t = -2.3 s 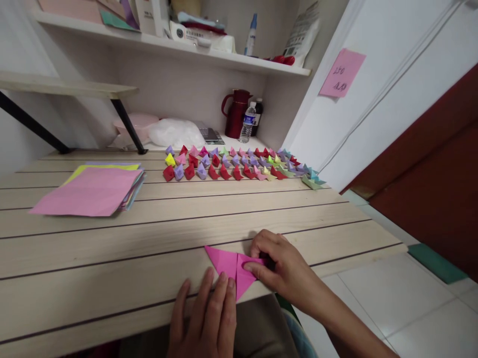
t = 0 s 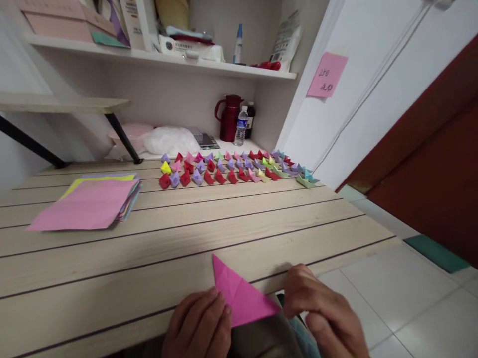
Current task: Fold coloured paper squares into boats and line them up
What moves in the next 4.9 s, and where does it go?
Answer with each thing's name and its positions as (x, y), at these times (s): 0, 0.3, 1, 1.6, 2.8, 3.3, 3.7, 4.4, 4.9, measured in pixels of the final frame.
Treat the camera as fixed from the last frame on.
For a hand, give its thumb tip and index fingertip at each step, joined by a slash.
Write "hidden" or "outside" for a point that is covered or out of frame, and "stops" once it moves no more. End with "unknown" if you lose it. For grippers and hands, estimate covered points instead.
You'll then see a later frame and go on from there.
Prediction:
folded magenta paper: (238, 296) (218, 261) (222, 205) (219, 200) (218, 201) (223, 204) (225, 207) (221, 231) (222, 237)
left hand: (219, 318)/(232, 314) (208, 267)/(197, 278) (217, 203)/(210, 210) (212, 195)/(208, 201) (211, 196)/(206, 207) (213, 198)/(209, 211) (217, 198)/(214, 215) (201, 216)/(201, 219) (209, 222)/(213, 218)
right hand: (309, 322)/(289, 325) (251, 188)/(245, 209) (215, 202)/(216, 202) (214, 195)/(213, 195) (226, 191)/(222, 172) (224, 206)/(221, 184) (215, 206)/(219, 192) (220, 227)/(217, 217) (223, 230)/(217, 221)

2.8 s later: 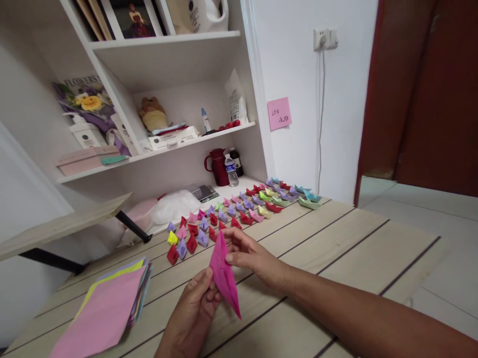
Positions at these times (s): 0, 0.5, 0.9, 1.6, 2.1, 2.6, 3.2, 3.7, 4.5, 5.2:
folded magenta paper: (224, 272) (231, 274) (233, 276) (241, 305) (245, 313) outside outside outside outside outside
left hand: (216, 268)/(215, 281) (219, 269)/(221, 285) (222, 269)/(227, 288) (217, 291)/(218, 294) (226, 298)/(229, 289) outside/(232, 337) outside outside outside outside
right hand: (226, 261)/(219, 239) (231, 277)/(222, 252) (221, 281)/(224, 260) (239, 299)/(232, 288) (244, 303)/(234, 292) (282, 355)/(260, 339) outside/(273, 327) outside outside outside

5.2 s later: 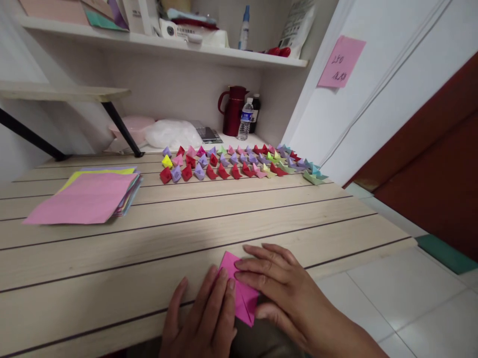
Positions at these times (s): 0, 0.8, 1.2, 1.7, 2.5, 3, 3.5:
folded magenta paper: (239, 288) (240, 290) (239, 290) (239, 290) (239, 285) (237, 286) (237, 309)
left hand: (233, 314)/(235, 286) (245, 328)/(242, 293) (243, 323)/(240, 292) (238, 318)/(238, 285) (231, 311)/(242, 278) (220, 310)/(240, 280) (222, 317)/(236, 289)
right hand: (255, 317)/(239, 282) (250, 296)/(243, 286) (240, 275)/(237, 265) (247, 265)/(235, 268) (261, 322)/(257, 266) (251, 273)/(230, 262) (256, 305)/(239, 286)

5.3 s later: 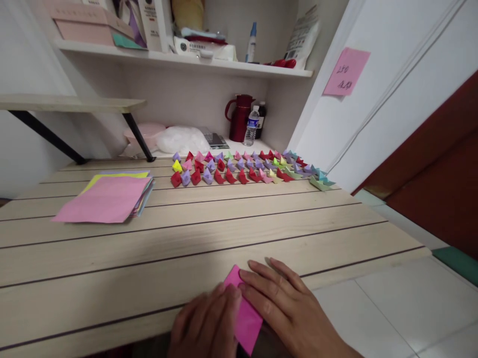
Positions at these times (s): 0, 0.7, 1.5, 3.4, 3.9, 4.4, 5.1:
folded magenta paper: (243, 308) (238, 290) (241, 286) (235, 263) (238, 264) (238, 263) (239, 281)
left hand: (220, 323)/(236, 297) (222, 307)/(227, 303) (220, 321)/(238, 300) (241, 296)/(245, 276) unknown
right hand: (257, 319)/(240, 292) (252, 298)/(255, 298) (252, 285)/(247, 283) (244, 317)/(241, 259) (260, 309)/(249, 275) (263, 304)/(248, 277) (275, 305)/(250, 282)

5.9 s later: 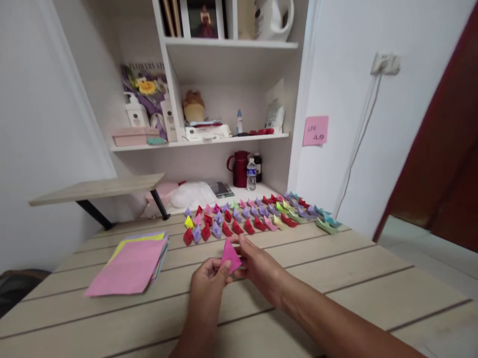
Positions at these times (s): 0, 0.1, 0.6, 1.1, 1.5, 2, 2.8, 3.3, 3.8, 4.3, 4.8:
folded magenta paper: (230, 258) (222, 251) (221, 250) (229, 250) (230, 249) (232, 250) (230, 254) (232, 254) (237, 256) stops
left hand: (233, 260)/(230, 270) (228, 250)/(226, 258) (230, 253)/(227, 263) (225, 246)/(232, 250) (222, 244)/(218, 242) (231, 249)/(229, 248) (232, 250)/(229, 250) (231, 250)/(231, 251) (231, 248)/(229, 245) (233, 249)/(233, 246) (231, 248)/(233, 248)
right hand: (239, 237)/(229, 246) (237, 235)/(226, 244) (228, 252)/(227, 252) (234, 244)/(235, 255) (235, 244)/(235, 254) (235, 245)/(239, 253) (234, 245)/(238, 247) (235, 244)/(238, 250) (236, 243)/(232, 253) stops

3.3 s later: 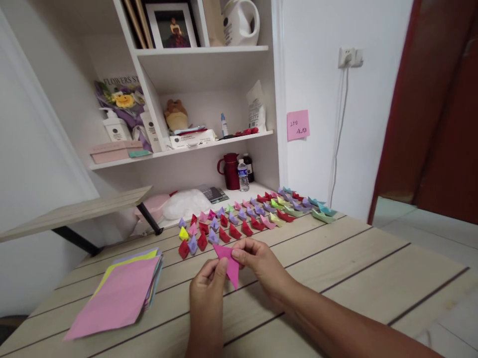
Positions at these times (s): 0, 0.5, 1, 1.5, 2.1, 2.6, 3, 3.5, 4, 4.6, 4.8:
folded magenta paper: (229, 264) (235, 265) (236, 267) (234, 265) (233, 266) (230, 269) (215, 265) (217, 264) (230, 260) outside outside
left hand: (227, 259)/(229, 260) (227, 257)/(226, 253) (229, 258)/(230, 255) (227, 257)/(231, 257) (228, 260)/(230, 260) (237, 268)/(235, 266) (217, 267)/(214, 260) (221, 277)/(220, 261) (227, 268)/(229, 268) outside outside
right hand: (231, 252)/(235, 258) (232, 251)/(230, 262) (231, 253)/(232, 264) (231, 250)/(231, 263) (232, 250)/(232, 262) (230, 251)/(231, 258) (233, 254)/(232, 250) (219, 280)/(225, 266) (234, 263)/(232, 259) outside outside

